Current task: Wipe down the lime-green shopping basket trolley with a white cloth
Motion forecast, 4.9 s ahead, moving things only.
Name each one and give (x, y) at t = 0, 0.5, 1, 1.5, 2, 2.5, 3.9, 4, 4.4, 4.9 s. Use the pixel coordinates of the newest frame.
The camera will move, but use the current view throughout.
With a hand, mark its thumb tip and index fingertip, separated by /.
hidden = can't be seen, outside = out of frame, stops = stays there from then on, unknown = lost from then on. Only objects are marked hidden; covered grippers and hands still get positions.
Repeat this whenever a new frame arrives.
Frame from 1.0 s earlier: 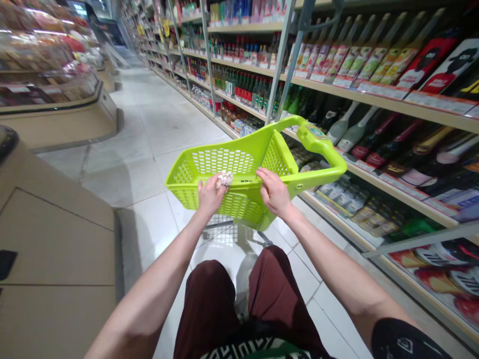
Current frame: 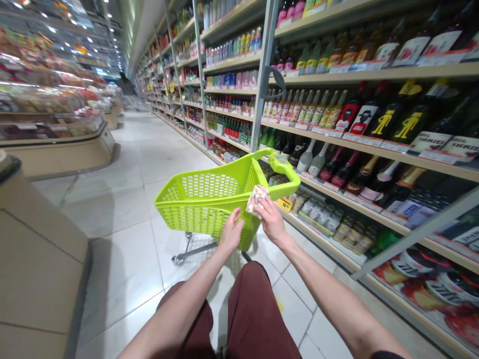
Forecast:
lime-green shopping basket trolley: (221, 197) (221, 197) (221, 197) (222, 199) (222, 199) (222, 199) (226, 199) (227, 199) (229, 199) (232, 198)
white patterned cloth: (257, 200) (265, 234) (255, 234) (268, 201) (262, 201) (261, 197) (225, 228) (220, 221) (214, 225) (195, 222)
left hand: (243, 221)/(242, 208) (262, 238)/(261, 232) (256, 225)/(259, 229) (243, 235)/(244, 225) (242, 240)/(242, 226) (234, 244)/(235, 229) (203, 248)/(204, 232) (200, 247)/(201, 231) (193, 248)/(194, 231) (178, 249)/(179, 233)
right hand: (263, 214)/(253, 209) (274, 231)/(270, 220) (260, 243)/(253, 229) (269, 211)/(261, 206) (264, 209)/(255, 203) (261, 207)/(252, 200) (220, 240)/(214, 238) (216, 233)/(208, 231) (209, 237)/(203, 236) (191, 234)/(185, 233)

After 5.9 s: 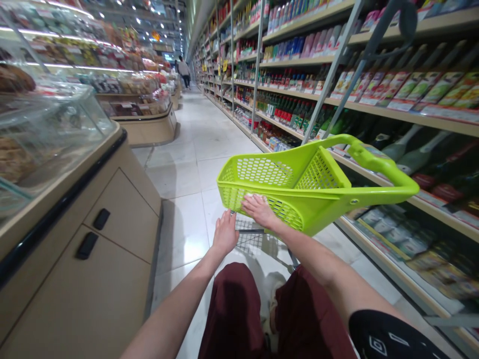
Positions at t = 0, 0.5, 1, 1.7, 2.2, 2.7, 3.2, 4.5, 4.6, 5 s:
lime-green shopping basket trolley: (292, 189) (292, 188) (292, 190) (297, 190) (299, 193) (299, 190) (299, 189) (303, 186) stops
white patterned cloth: (252, 198) (275, 201) (291, 204) (321, 189) (346, 187) (348, 192) (356, 189) (321, 193) (322, 195) (288, 194)
left hand: (235, 230)/(236, 215) (256, 232)/(258, 215) (268, 235)/(269, 217) (274, 209)/(277, 187) (279, 214)/(282, 191) (284, 213)/(284, 192) (286, 214)/(286, 194) (311, 199)/(315, 185) (317, 202)/(320, 190) (285, 196)/(287, 185)
right hand: (248, 212)/(241, 210) (268, 215)/(261, 212) (283, 219)/(274, 214) (317, 197)/(308, 194) (355, 195)/(342, 181) (356, 199)/(344, 192) (364, 200)/(353, 187) (336, 207)/(328, 188) stops

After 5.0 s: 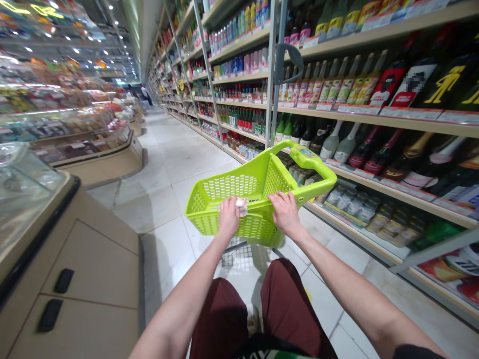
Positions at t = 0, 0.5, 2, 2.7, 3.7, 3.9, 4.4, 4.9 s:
lime-green shopping basket trolley: (251, 197) (253, 198) (255, 194) (256, 197) (248, 209) (248, 208) (248, 205) (246, 201)
white patterned cloth: (241, 206) (224, 208) (219, 218) (230, 224) (237, 244) (241, 244) (255, 241) (261, 237)
left hand: (238, 209)/(239, 199) (225, 213)/(228, 206) (213, 227)/(220, 218) (225, 232)/(232, 224) (233, 252)/(242, 245) (232, 250)/(241, 244) (244, 248)/(254, 238) (252, 242)/(262, 234)
right hand: (277, 210)/(268, 196) (280, 213)/(270, 202) (268, 213)/(262, 199) (270, 216)/(262, 201) (261, 215)/(270, 201) (266, 214)/(272, 203) (266, 225)/(270, 210) (266, 219)/(269, 206)

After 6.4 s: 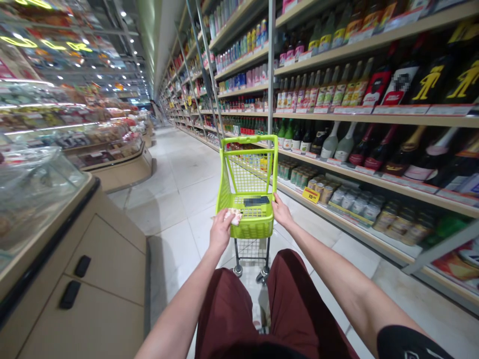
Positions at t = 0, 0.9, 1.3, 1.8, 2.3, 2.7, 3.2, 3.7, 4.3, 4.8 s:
lime-green shopping basket trolley: (248, 190) (245, 189) (245, 189) (243, 191) (244, 191) (245, 192) (247, 189) (245, 190) (220, 203) (220, 203)
white patterned cloth: (234, 216) (244, 222) (245, 227) (234, 219) (244, 216) (270, 211) (254, 211) (257, 220) (242, 226) (226, 250)
left hand: (228, 224)/(235, 216) (245, 224)/(245, 215) (238, 222)/(241, 217) (229, 228)/(230, 217) (229, 229)/(233, 216) (229, 229)/(232, 215) (232, 227)/(237, 213) (231, 226)/(238, 212) (245, 230)/(244, 222) (229, 246)/(228, 245)
right hand: (273, 201)/(274, 192) (245, 232)/(245, 213) (254, 233)/(244, 217) (238, 227)/(229, 221) (251, 225)/(240, 217) (273, 218)/(264, 213) (258, 219)/(251, 214) (260, 225)/(252, 215) (245, 225)/(247, 223) (231, 254)/(221, 241)

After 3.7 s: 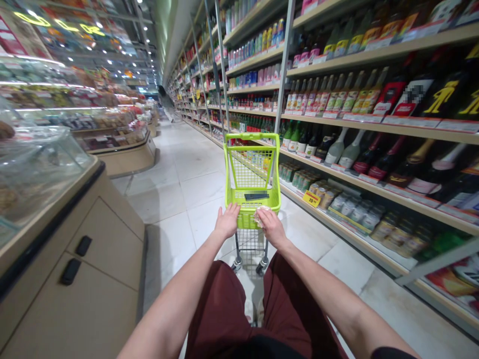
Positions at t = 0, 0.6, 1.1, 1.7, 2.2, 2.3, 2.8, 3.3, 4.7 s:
lime-green shopping basket trolley: (252, 184) (231, 193) (231, 193) (231, 193) (231, 193) (231, 193) (231, 193) (231, 193) (275, 181)
white patterned cloth: (259, 216) (244, 221) (227, 243) (227, 231) (215, 238) (212, 236) (216, 251) (238, 237) (263, 222)
left hand: (233, 220)/(240, 207) (248, 225)/(246, 217) (230, 239)/(229, 238) (221, 231)/(222, 230) (218, 239)/(217, 239) (215, 236)/(213, 238) (219, 245)/(220, 243) (220, 249)/(221, 244) (256, 243)/(257, 225)
right hand: (262, 222)/(255, 212) (247, 220)/(249, 219) (231, 247)/(222, 233) (230, 226)/(228, 223) (217, 232)/(218, 232) (215, 235)/(215, 229) (221, 248)/(212, 241) (236, 245)/(232, 243) (265, 231)/(258, 227)

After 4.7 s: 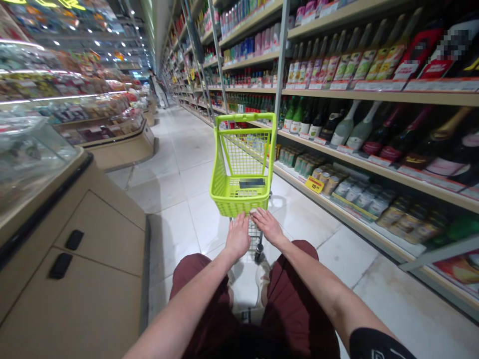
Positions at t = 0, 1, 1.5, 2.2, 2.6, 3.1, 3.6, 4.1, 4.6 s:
lime-green shopping basket trolley: (242, 170) (235, 172) (231, 172) (230, 170) (230, 167) (238, 163) (236, 160) (237, 157) (234, 156)
white patterned cloth: (255, 213) (244, 202) (227, 206) (221, 214) (254, 188) (249, 192) (240, 192) (235, 190) (242, 189)
left hand: (246, 236)/(249, 217) (232, 234)/(234, 217) (220, 231)/(220, 214) (211, 228)/(210, 210) (215, 212)/(220, 195) (219, 214)/(225, 196) (221, 212)/(227, 196) (226, 213)/(231, 195) (231, 207)/(233, 188)
right hand: (257, 223)/(250, 219) (245, 216)/(237, 211) (229, 218)/(221, 213) (221, 226)/(216, 221) (254, 197)/(248, 188) (251, 203)/(244, 197) (242, 205)/(235, 197) (236, 204)/(229, 195) (247, 199)/(242, 184)

